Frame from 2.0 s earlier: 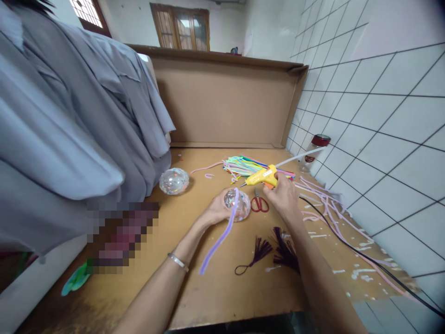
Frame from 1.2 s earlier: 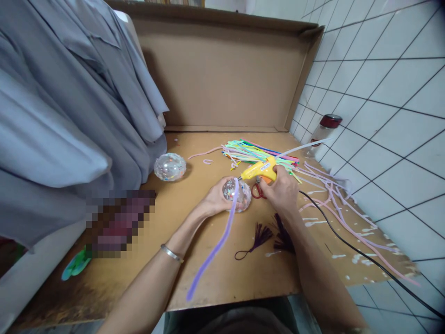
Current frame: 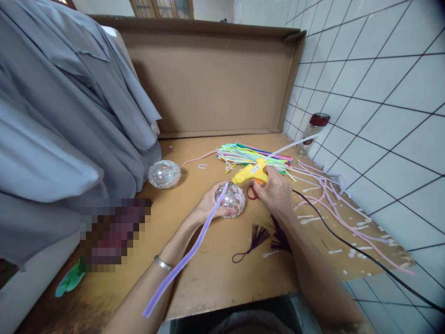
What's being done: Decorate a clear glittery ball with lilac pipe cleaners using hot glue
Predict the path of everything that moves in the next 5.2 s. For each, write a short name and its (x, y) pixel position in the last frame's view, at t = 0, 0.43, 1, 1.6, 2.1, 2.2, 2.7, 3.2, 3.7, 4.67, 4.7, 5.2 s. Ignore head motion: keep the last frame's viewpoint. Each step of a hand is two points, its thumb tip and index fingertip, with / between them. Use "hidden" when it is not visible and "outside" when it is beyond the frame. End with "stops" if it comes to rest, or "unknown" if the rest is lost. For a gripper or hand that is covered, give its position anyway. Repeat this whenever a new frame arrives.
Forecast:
lilac pipe cleaner strands: (194, 249) (200, 252) (199, 252) (196, 251) (199, 252) (196, 251) (199, 253) (202, 254) (205, 249) (212, 252) (215, 253) (218, 252)
yellow hot glue gun: (252, 173) (251, 173) (250, 174) (251, 173) (251, 172) (251, 173) (250, 174) (251, 174) (263, 172) (272, 183) (276, 185) (276, 185)
right hand: (256, 181)/(261, 172) (256, 181)/(261, 173) (256, 180)/(261, 172) (257, 180)/(261, 173) (257, 180)/(261, 172) (257, 180)/(261, 172) (256, 181)/(261, 173) (256, 181)/(261, 172) (263, 179)/(271, 174) (268, 183)/(271, 182) (264, 185)/(265, 186) (253, 197)/(258, 202)

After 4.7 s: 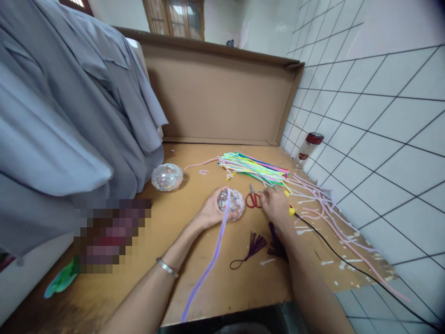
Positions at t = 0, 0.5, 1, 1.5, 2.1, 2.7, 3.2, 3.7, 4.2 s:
lilac pipe cleaner strands: (214, 258) (216, 258) (238, 258) (280, 243) (275, 243) (274, 243) (266, 246) stops
left hand: (237, 217)/(228, 189) (239, 215)/(229, 188) (239, 213)/(232, 186) (240, 216)/(234, 187) (240, 215)/(235, 186) (240, 214)/(235, 184) (241, 212)/(236, 189) (241, 212)/(238, 190) (241, 212)/(238, 192)
right hand: (263, 194)/(264, 195) (252, 205)/(256, 210) (250, 202)/(250, 201) (246, 198)/(237, 195) (244, 200)/(235, 196) (244, 200)/(235, 196) (241, 204)/(232, 199) stops

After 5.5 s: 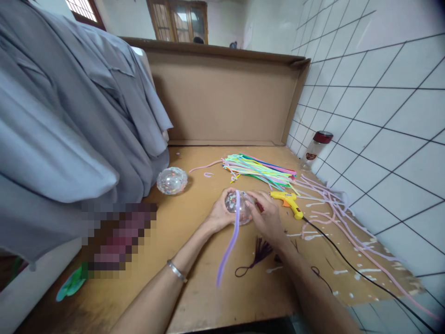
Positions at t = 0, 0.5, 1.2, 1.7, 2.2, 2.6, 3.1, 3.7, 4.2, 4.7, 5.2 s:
lilac pipe cleaner strands: (232, 241) (195, 193) (202, 163) (206, 168) (212, 174) (213, 189) (208, 199) (243, 241) (294, 221) (294, 206) (251, 264)
left hand: (246, 216)/(237, 193) (241, 207)/(231, 190) (235, 197)/(234, 193) (242, 212)/(234, 195) (245, 214)/(236, 195) (247, 216)/(236, 194) (246, 216)/(235, 193) (248, 222)/(239, 196) (251, 228)/(244, 199) stops
right hand: (249, 201)/(243, 194) (234, 224)/(239, 189) (232, 223)/(238, 194) (232, 225)/(237, 194) (233, 228)/(234, 197) (232, 229)/(233, 198) (235, 224)/(241, 188) (245, 206)/(243, 191) (252, 200)/(244, 201) (249, 201)/(243, 203) (254, 202)/(253, 193)

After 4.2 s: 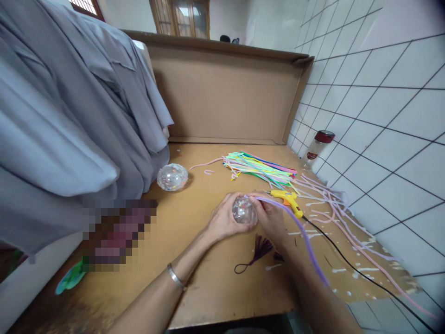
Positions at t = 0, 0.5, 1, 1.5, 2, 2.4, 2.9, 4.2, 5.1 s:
lilac pipe cleaner strands: (295, 219) (294, 205) (251, 261) (249, 235) (245, 214) (239, 224) (240, 216) (296, 215) (302, 222)
left hand: (251, 225)/(245, 197) (251, 224)/(243, 196) (251, 223)/(242, 195) (250, 219)/(239, 193) (249, 217)/(238, 192) (248, 217)/(238, 192) (247, 215)/(237, 191) (249, 222)/(241, 194) (249, 223)/(242, 195)
right hand: (253, 198)/(245, 199) (250, 199)/(244, 201) (255, 200)/(254, 190) (288, 263)/(271, 247) (282, 227)/(271, 216) (285, 235)/(273, 225) (253, 201)/(255, 188) (251, 196)/(243, 195) (250, 198)/(245, 197)

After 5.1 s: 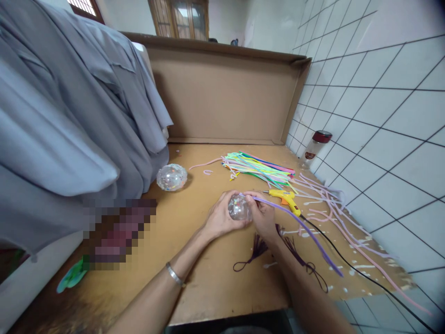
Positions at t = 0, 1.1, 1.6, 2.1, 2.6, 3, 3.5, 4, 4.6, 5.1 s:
lilac pipe cleaner strands: (299, 220) (296, 228) (297, 228) (297, 228) (217, 244) (223, 232) (227, 234) (209, 217) (210, 202) (216, 203)
right hand: (248, 197)/(243, 196) (247, 198)/(242, 196) (247, 198)/(242, 196) (247, 198)/(240, 197) (243, 202)/(243, 188) (243, 201)/(238, 195) (242, 202)/(239, 197) (243, 202)/(236, 195) (273, 261)/(259, 255) (271, 231)/(254, 227)

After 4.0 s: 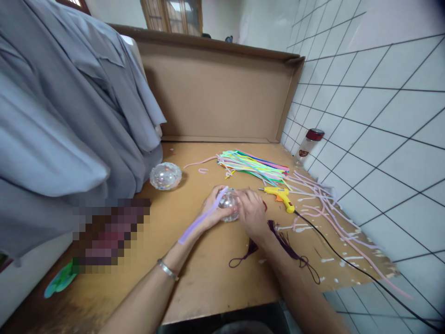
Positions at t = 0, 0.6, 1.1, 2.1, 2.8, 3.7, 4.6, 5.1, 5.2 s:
lilac pipe cleaner strands: (204, 215) (205, 200) (211, 200) (227, 202) (222, 166) (218, 185) (203, 194) (233, 160) (236, 162)
right hand: (238, 199)/(231, 193) (268, 255)/(254, 250) (265, 226)/(248, 223) (276, 196)/(287, 196) (225, 221)/(230, 188) (224, 221)/(230, 189) (222, 225)/(231, 188) (226, 224)/(232, 190) (226, 224)/(232, 191)

